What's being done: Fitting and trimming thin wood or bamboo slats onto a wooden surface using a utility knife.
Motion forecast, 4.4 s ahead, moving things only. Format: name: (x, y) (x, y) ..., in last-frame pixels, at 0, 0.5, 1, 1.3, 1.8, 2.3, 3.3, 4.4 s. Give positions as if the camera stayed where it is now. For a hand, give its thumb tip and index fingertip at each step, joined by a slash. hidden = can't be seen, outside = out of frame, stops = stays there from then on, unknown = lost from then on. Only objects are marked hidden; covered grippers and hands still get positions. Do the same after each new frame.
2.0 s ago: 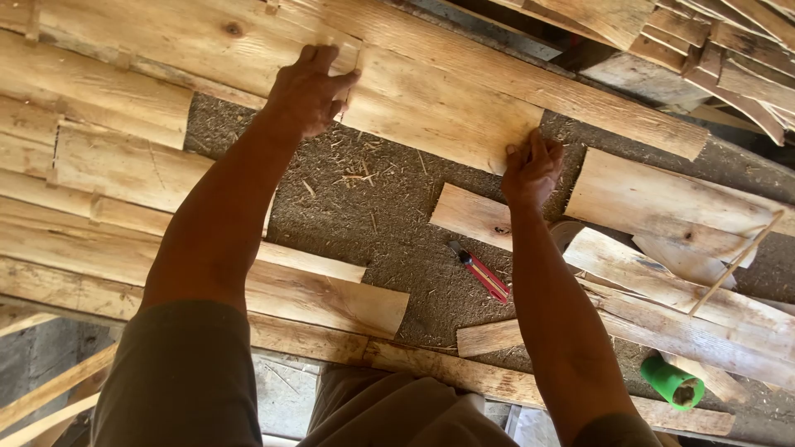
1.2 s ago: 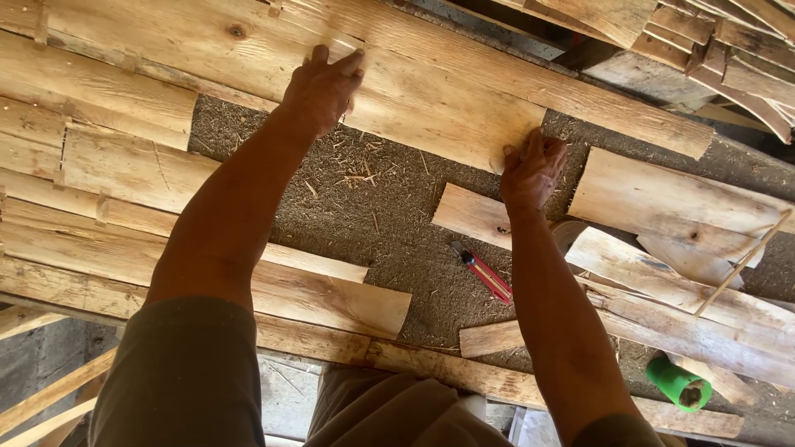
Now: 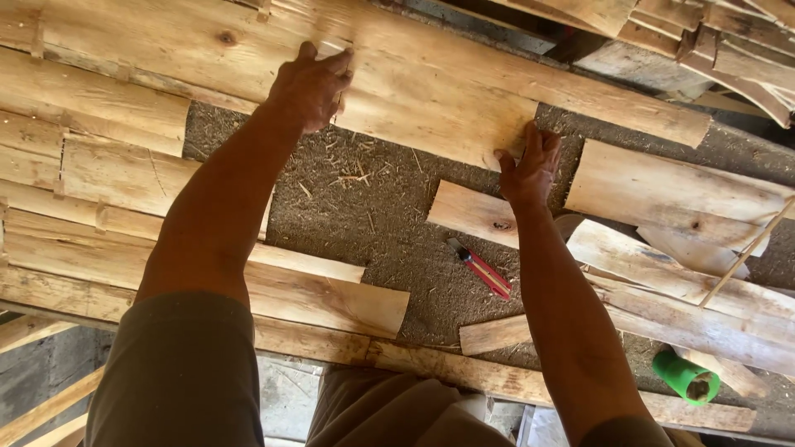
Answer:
bunch of long pale veneer strips: (692, 296) (692, 296) (692, 296) (692, 296) (692, 296) (692, 296) (723, 306) outside
left hand: (329, 105)/(351, 71) (328, 96)/(349, 71) (339, 96)/(346, 73) (349, 85)/(346, 69) (356, 78)/(345, 56) (371, 77)/(342, 56) (577, 254)/(553, 208) (617, 288)/(602, 250)
right hand: (500, 154)/(528, 120) (498, 150)/(521, 122) (518, 163)/(538, 137) (486, 242)/(499, 224) (480, 331)/(477, 323) (482, 394)/(479, 396) (466, 399)/(462, 389) (485, 405)/(480, 394)

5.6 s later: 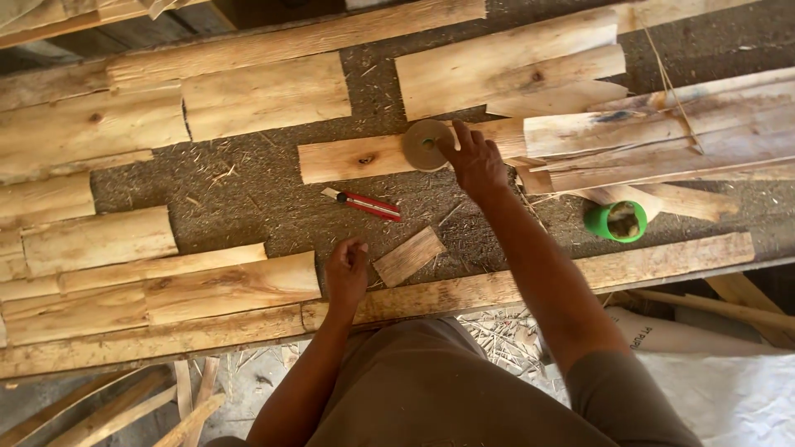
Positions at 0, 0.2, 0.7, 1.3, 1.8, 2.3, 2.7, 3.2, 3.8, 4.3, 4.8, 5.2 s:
brown paper tape roll: (429, 145) (431, 146) (433, 150) (419, 122) (460, 121) (471, 124) (461, 123) stops
red utility knife: (366, 205) (366, 205) (366, 205) (366, 205) (366, 205) (366, 205) (366, 205) (395, 216) (433, 231) (406, 214) (405, 215) (401, 220)
left hand: (365, 245)/(362, 239) (359, 251)/(356, 244) (384, 238)/(385, 226) (455, 178)/(442, 154) (387, 200)/(387, 192) (358, 223)/(363, 216) (357, 205)/(361, 199) (375, 208)/(380, 193) (378, 210)/(388, 187) (380, 212)/(389, 190) (380, 211)/(388, 189) (384, 208)/(393, 181)
right hand: (465, 160)/(440, 142) (457, 157)/(432, 142) (454, 163)/(433, 152) (439, 153)/(426, 123) (472, 141)/(462, 116) (481, 140)/(475, 124) (456, 182)/(448, 169) (378, 211)/(387, 191) (453, 237)/(458, 234) (435, 227)/(426, 216) (440, 230)/(426, 214) (433, 229)/(423, 218)

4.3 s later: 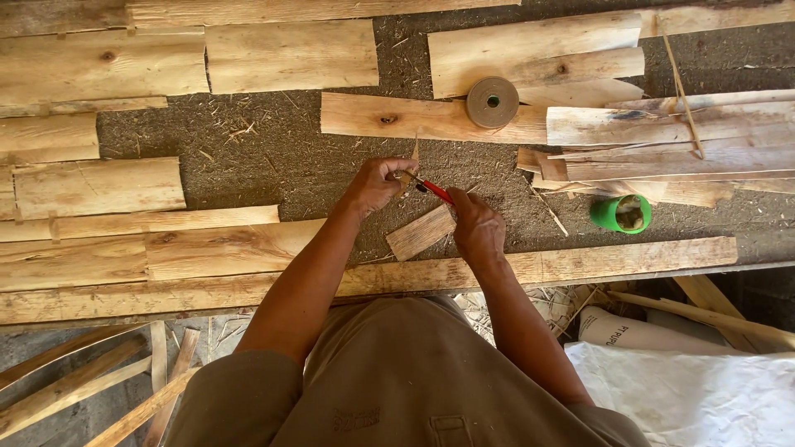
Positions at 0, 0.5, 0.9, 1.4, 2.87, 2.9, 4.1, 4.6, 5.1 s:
red utility knife: (435, 190) (433, 190) (428, 196) (439, 180) (456, 180) stops
green plastic cup with sponge: (621, 214) (621, 214) (621, 214) (621, 214) (544, 214) (541, 214) (530, 205) stops
short piece of brown tape: hidden hidden hidden hidden (432, 198) (436, 199) (523, 223) (524, 216) (525, 216)
left hand: (403, 188)/(414, 166) (403, 188)/(413, 166) (409, 184)/(420, 157) (378, 191)/(372, 154) (437, 203)/(438, 202) (442, 203)/(443, 202) (522, 223)/(517, 220) (515, 214)/(511, 215) (525, 213)/(497, 216)
right hand: (460, 205)/(451, 195) (464, 209)/(450, 192) (456, 209)/(445, 197) (456, 187)/(456, 180) (522, 221)/(563, 196) (519, 221)/(558, 196) (532, 226)/(530, 223) (539, 217)/(550, 211) (538, 219)/(550, 211)

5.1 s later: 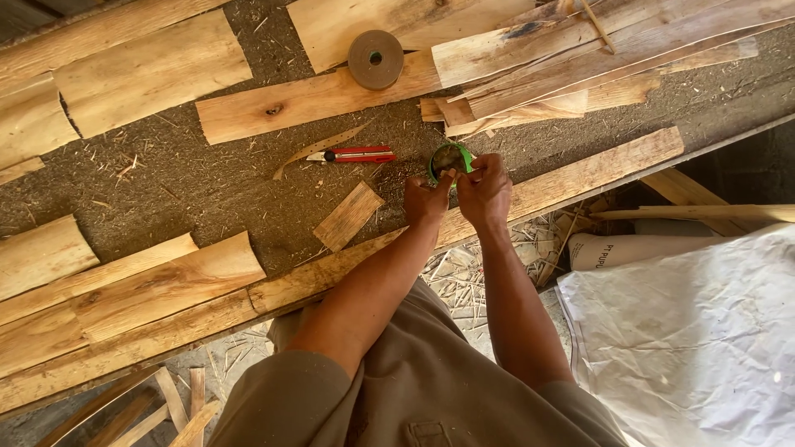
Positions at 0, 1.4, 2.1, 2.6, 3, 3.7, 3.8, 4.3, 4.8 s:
green plastic cup with sponge: (451, 163) (451, 175) (456, 178) (462, 175) (462, 175) (459, 173) (458, 174) (454, 176) (462, 178)
short piece of brown tape: (455, 175) (461, 187) (464, 191) (464, 186) (462, 190) (451, 182) stops
left hand: (453, 173)/(429, 182) (460, 182)/(437, 178) (457, 182)/(437, 179) (444, 170)/(431, 179) (452, 193)/(443, 178) (450, 187)/(434, 175) (449, 187)/(433, 175) (448, 189)/(430, 176) (438, 187)/(424, 174)
right hand: (468, 176)/(478, 164) (467, 188)/(479, 182) (480, 197)/(487, 185) (483, 184)/(497, 176) (477, 187)/(489, 176) (458, 179)/(476, 175) (455, 179)/(474, 175) (456, 182)/(468, 176) (469, 183)/(478, 180)

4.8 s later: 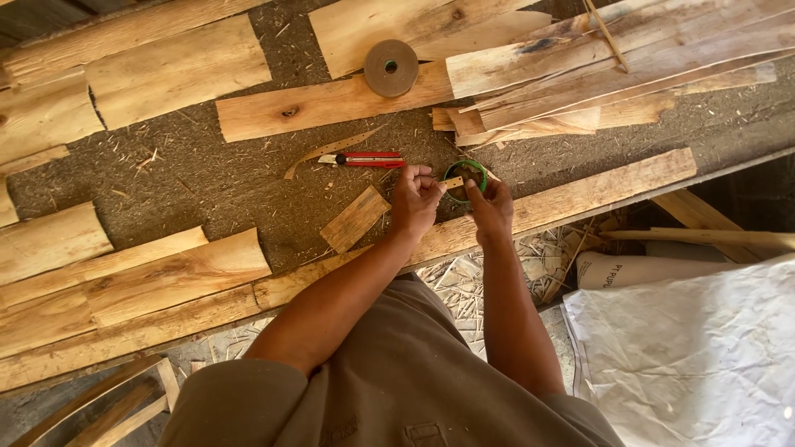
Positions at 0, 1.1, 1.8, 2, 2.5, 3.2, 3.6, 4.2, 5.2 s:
green plastic cup with sponge: (466, 180) (493, 184) stops
short piece of brown tape: (452, 184) (304, 188) (147, 99) (129, 75) (138, 66) (104, 58) (101, 59) (100, 60) (107, 58)
left hand: (443, 186)/(429, 173) (265, 202)/(247, 187) (76, 147)/(63, 141) (71, 114)/(40, 93) (89, 96)/(50, 71) (87, 93)/(57, 72) (89, 99)/(24, 61) stops
right hand: (472, 185)/(481, 183) (288, 194)/(289, 193) (91, 96)/(100, 96) (72, 65)/(80, 69) (77, 48)/(82, 53) (37, 39)/(47, 43) (42, 45)/(53, 44) (40, 44)/(52, 47) (51, 47)/(79, 31)

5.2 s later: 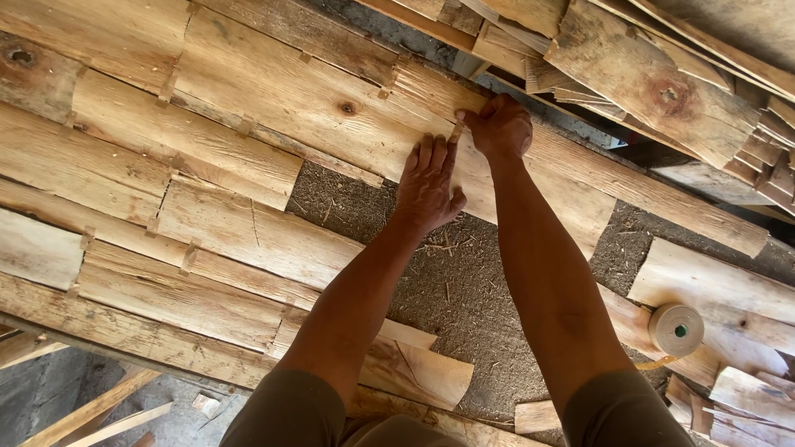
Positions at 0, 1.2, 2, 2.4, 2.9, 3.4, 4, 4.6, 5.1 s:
left hand: (455, 191)/(445, 134) (460, 189)/(443, 135) (459, 190)/(443, 134) (460, 192)/(444, 134) (469, 209)/(441, 158) outside/(232, 423) outside (280, 433)/(274, 431) (288, 395)/(282, 395)
right hand: (455, 117)/(486, 125) (453, 140)/(484, 115) (453, 141)/(482, 118) (483, 206)/(495, 194) (472, 423)/(479, 417) outside outside outside outside

